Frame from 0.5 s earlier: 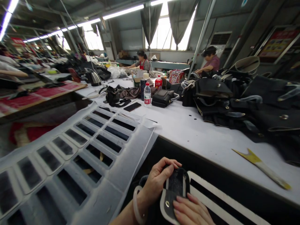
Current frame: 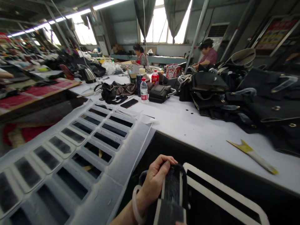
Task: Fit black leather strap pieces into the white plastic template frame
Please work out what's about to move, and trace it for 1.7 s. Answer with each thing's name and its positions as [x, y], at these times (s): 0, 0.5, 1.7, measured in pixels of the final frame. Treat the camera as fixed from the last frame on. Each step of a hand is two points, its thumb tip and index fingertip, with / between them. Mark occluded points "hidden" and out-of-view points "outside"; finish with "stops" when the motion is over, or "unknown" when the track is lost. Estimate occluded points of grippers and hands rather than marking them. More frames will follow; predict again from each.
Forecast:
black leather bag: [172, 194] [169, 192] [164, 185]
left hand: [168, 160]/[173, 164] [152, 153]/[169, 159] [160, 158]/[163, 154]

